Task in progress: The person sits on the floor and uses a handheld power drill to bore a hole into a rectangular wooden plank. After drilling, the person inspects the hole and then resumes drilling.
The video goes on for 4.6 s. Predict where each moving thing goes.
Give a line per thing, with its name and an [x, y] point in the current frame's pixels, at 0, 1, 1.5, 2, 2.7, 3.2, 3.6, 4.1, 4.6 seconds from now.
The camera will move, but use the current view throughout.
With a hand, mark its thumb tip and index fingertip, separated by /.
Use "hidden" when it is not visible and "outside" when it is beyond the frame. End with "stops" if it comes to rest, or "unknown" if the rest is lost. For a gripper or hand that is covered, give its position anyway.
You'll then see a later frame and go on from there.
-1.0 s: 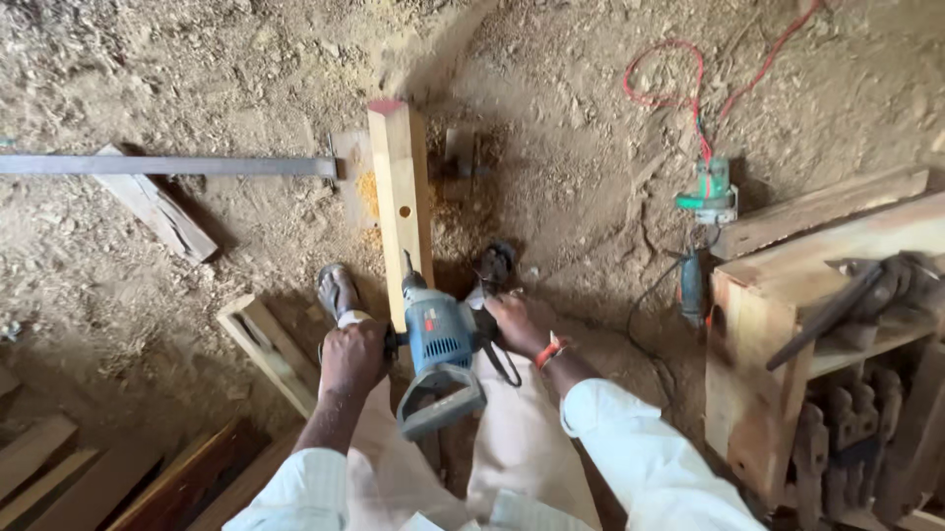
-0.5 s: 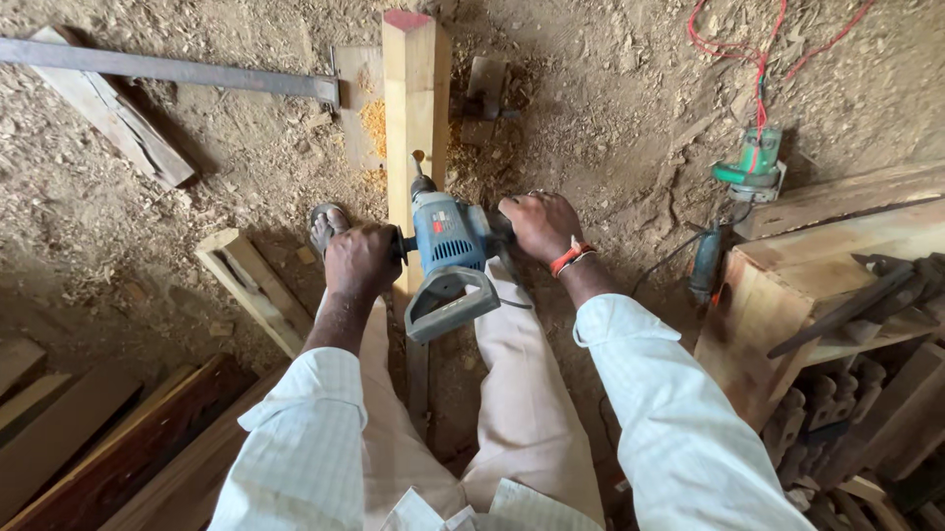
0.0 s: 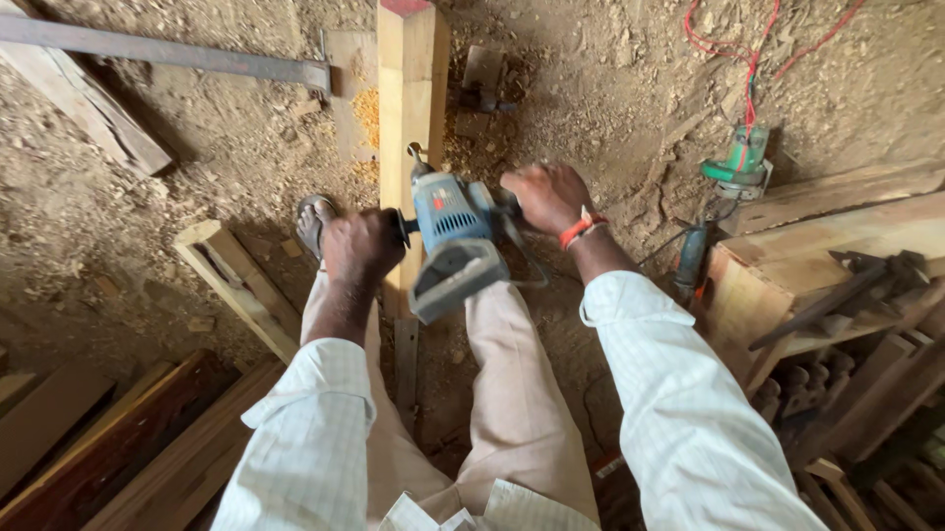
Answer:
left hand: [391, 224]/[390, 234] [395, 225]/[392, 222] [388, 212]/[378, 205] [397, 229]/[386, 218] [398, 230]/[393, 222] [409, 238]/[395, 227] stops
right hand: [525, 188]/[515, 189] [522, 187]/[520, 190] [510, 170]/[511, 171] [502, 163]/[506, 162] [505, 164]/[503, 155] [504, 170]/[506, 157] [506, 178]/[510, 167] stops

